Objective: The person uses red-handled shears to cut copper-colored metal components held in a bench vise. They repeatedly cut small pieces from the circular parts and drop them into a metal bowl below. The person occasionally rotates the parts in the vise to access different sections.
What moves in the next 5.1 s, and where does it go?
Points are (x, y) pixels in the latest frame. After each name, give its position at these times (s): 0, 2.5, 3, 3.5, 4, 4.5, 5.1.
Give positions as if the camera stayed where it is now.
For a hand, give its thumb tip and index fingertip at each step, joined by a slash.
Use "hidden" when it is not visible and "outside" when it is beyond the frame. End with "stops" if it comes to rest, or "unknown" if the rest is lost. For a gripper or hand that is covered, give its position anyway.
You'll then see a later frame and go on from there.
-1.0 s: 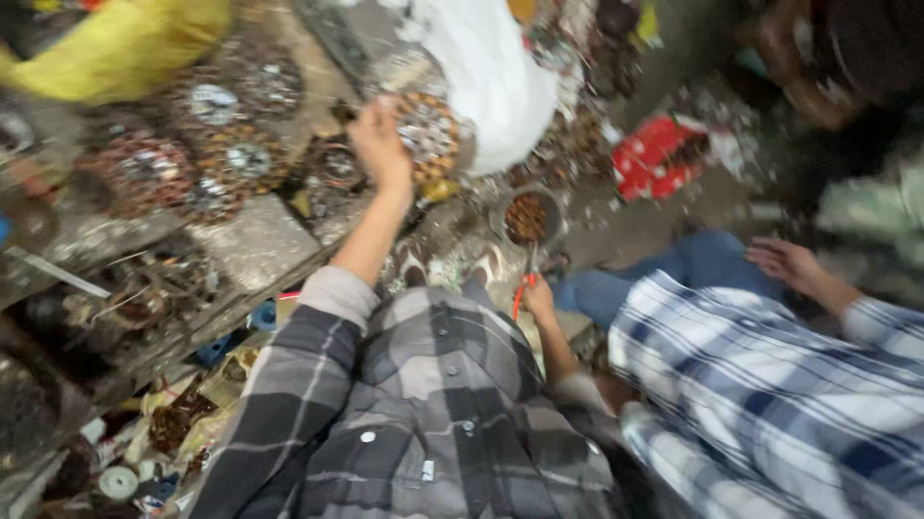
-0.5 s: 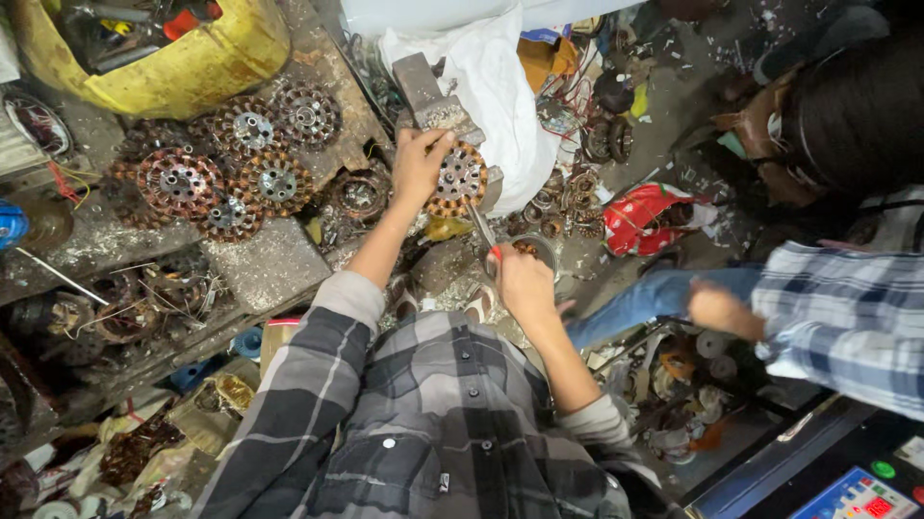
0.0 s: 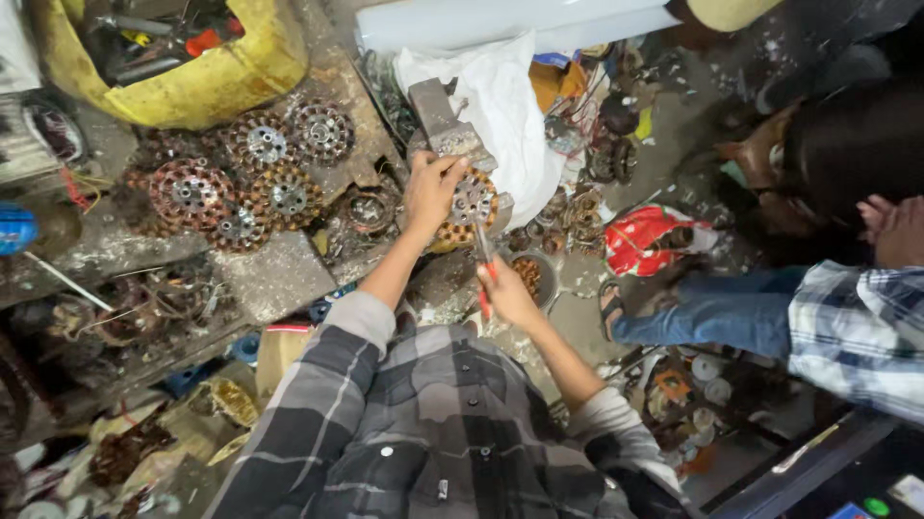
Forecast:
red-handled pliers: (487, 268) outside (533, 331) (501, 269) (491, 275) (468, 272) (527, 362)
round stator with copper windings: (461, 203) hidden (466, 193) (473, 198) (470, 208) (454, 203) (428, 193)
right hand: (485, 268)/(486, 270) outside (531, 332)/(533, 322) (502, 281)/(510, 275) (493, 291)/(493, 280) (472, 279)/(474, 272) (522, 345)/(518, 349)

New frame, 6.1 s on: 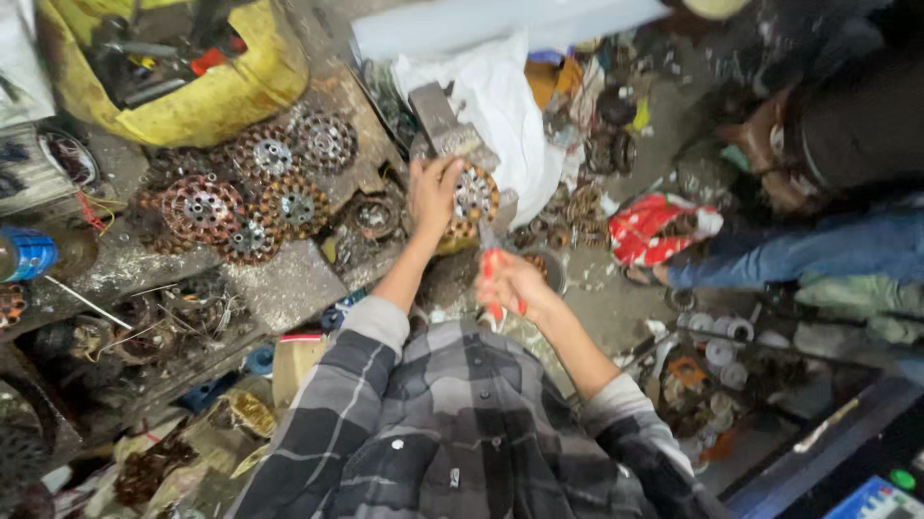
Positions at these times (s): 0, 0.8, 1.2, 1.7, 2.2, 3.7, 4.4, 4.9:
red-handled pliers: (492, 262) (543, 358) (507, 266) (478, 248) (541, 371) (544, 369) (497, 271) (480, 270)
round stator with copper windings: (463, 200) (443, 193) (466, 196) (457, 195) (442, 194) (438, 193) (468, 200) (448, 197)
left hand: (458, 161)/(451, 154) (431, 161)/(421, 163) (461, 160)/(456, 153) (450, 160)/(445, 156) (422, 158)/(417, 161) (417, 157)/(414, 160) (461, 163)/(455, 158) (444, 158)/(436, 156)
right hand: (485, 263)/(483, 265) (536, 345)/(535, 347) (509, 276)/(514, 275) (488, 267)/(484, 254) (529, 359)/(528, 359) (535, 359)/(536, 361) (497, 269)/(496, 273) (486, 280)/(488, 268)

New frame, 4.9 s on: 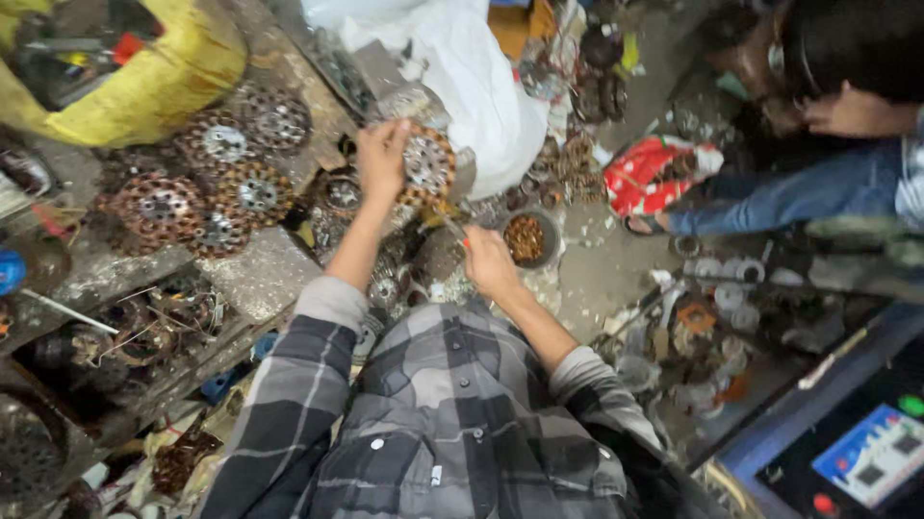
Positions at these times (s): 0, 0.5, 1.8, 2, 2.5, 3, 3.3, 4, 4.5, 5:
red-handled pliers: (462, 238) (539, 306) (474, 240) (452, 233) (441, 231) (457, 234) (536, 317) (484, 232) (478, 226) (462, 223)
round stator with copper windings: (419, 166) (410, 163) (436, 175) (416, 175) (408, 170) (418, 163) (402, 164) (435, 164) (434, 160) (425, 159)
left hand: (407, 125)/(401, 124) (390, 125)/(386, 125) (419, 139)/(415, 137) (403, 136)/(399, 137) (394, 129)/(387, 129) (402, 122)/(394, 121) (385, 121)/(381, 118) (414, 124)/(409, 119) (411, 122)/(408, 121) (402, 119)/(399, 117)
right hand: (469, 247)/(469, 235) (523, 308)/(525, 309) (475, 252)/(484, 252) (453, 248)/(464, 255) (442, 240)/(438, 243) (467, 241)/(466, 234) (529, 307)/(530, 309) (487, 240)/(494, 235) (476, 222)/(472, 233) (461, 224)/(459, 231)

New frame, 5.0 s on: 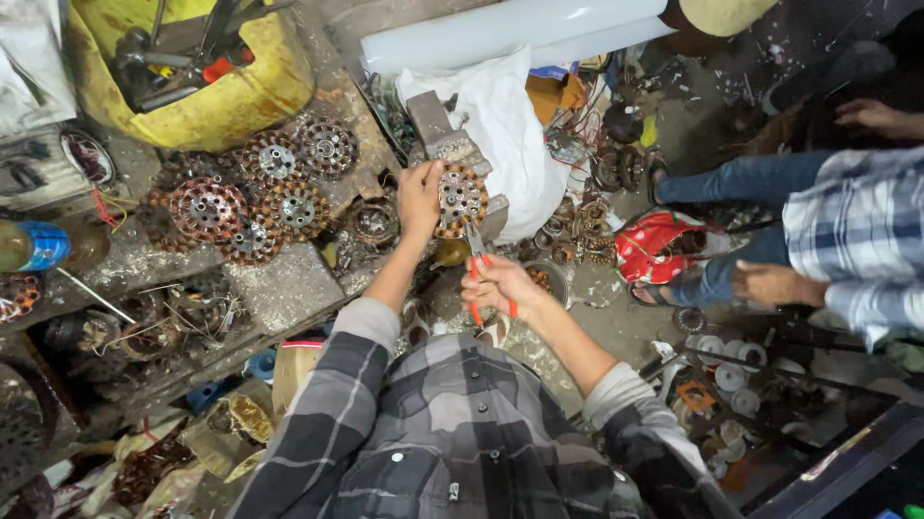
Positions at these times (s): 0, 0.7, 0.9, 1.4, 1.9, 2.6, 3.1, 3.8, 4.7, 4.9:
red-handled pliers: (479, 265) (538, 368) (544, 390) (507, 280) (508, 272) (456, 260) (544, 407) (502, 285) (450, 268) (454, 261)
round stator with copper windings: (453, 200) (419, 200) (426, 201) (461, 203) (470, 214) (434, 207) (433, 204) (465, 206) (434, 209) (429, 208)
left hand: (439, 162)/(435, 160) (405, 156)/(409, 159) (405, 165)/(413, 173) (450, 169)/(444, 165) (458, 177)/(453, 176) (423, 165)/(415, 166) (418, 166)/(413, 165) (452, 170)/(447, 165) (419, 173)/(416, 171) (414, 170)/(411, 169)
right hand: (478, 266)/(474, 273) (531, 364)/(533, 362) (536, 375)/(533, 379) (510, 288)/(516, 284) (513, 289)/(521, 285) (462, 273)/(463, 255) (531, 388)/(534, 391) (501, 294)/(508, 293) (448, 282)/(449, 276) (454, 277)/(456, 267)

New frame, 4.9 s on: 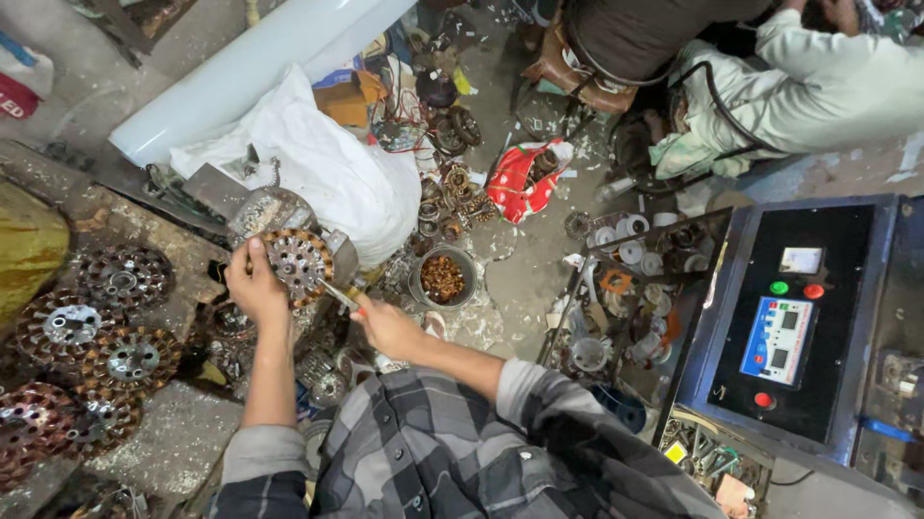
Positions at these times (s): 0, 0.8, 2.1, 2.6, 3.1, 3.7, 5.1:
red-handled pliers: (352, 303) (373, 316) (410, 311) (389, 293) (490, 344) (412, 309) (420, 290)
round stator with copper windings: (296, 268) (306, 261) (322, 247) (325, 249) (309, 255) (321, 246) (337, 248)
left hand: (256, 242)/(253, 241) (265, 234)/(260, 233) (288, 222)/(278, 221) (290, 222)/(282, 221) (273, 231)/(266, 230) (281, 227)/(275, 220) (298, 229)/(294, 225)
right hand: (361, 317)/(358, 307) (363, 319)/(363, 322) (414, 314)/(403, 321) (382, 296)/(378, 306) (474, 343)/(477, 338) (414, 316)/(416, 311) (423, 300)/(428, 291)

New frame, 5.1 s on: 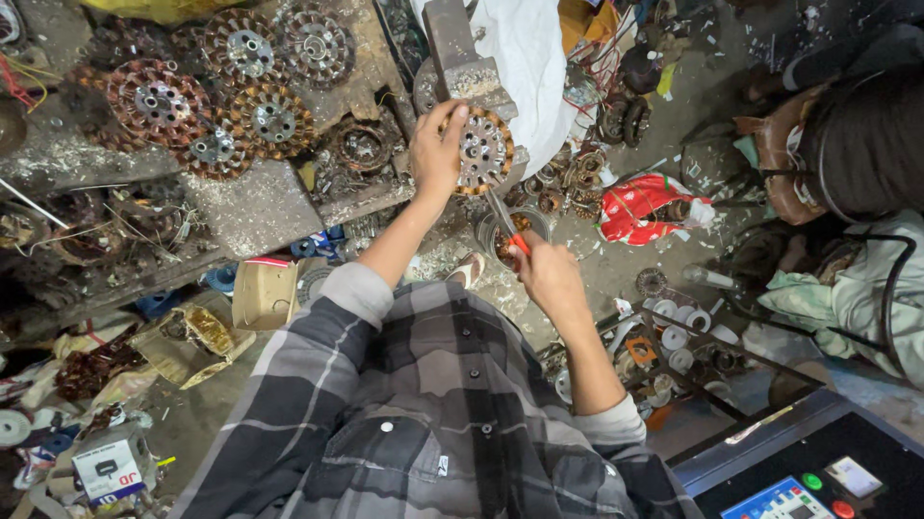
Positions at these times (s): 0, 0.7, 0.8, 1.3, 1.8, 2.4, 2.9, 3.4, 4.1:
red-handled pliers: (514, 238) (491, 236) (481, 235) (495, 254) (526, 327) (502, 233) (491, 236) (496, 227) (499, 277)
round stator with copper windings: (475, 150) (470, 144) (468, 143) (453, 135) (452, 137) (468, 140) (470, 143) (461, 141) (442, 135)
left hand: (462, 109)/(457, 103) (455, 104)/(451, 97) (454, 103)/(449, 97) (439, 93)/(434, 88) (428, 96)/(420, 97) (456, 96)/(450, 91) (456, 102)/(451, 96) (447, 99)/(443, 93) (426, 91)/(421, 82)
right hand: (511, 248)/(518, 243) (495, 229)/(480, 228) (482, 231)/(470, 229) (494, 257)/(496, 243) (519, 308)/(513, 312) (500, 239)/(507, 238) (488, 229)/(478, 237) (489, 229)/(486, 226) (497, 287)/(503, 276)

